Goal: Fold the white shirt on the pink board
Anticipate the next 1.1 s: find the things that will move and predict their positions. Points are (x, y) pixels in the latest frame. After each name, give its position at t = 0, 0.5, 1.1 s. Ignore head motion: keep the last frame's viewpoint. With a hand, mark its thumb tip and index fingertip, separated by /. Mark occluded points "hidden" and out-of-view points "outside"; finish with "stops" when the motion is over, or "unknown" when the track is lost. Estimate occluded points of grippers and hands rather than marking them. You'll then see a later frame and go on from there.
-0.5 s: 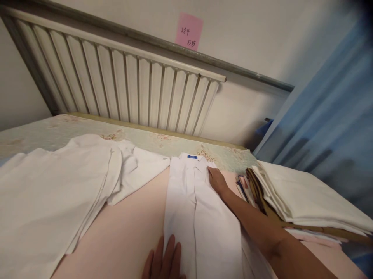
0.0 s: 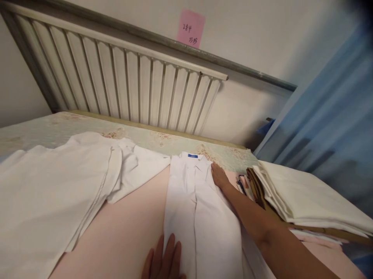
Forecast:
white collared shirt with blue label: (203, 225) (203, 225) (205, 237)
right hand: (212, 170)/(210, 165) (212, 173)/(208, 169) (214, 257)/(207, 233)

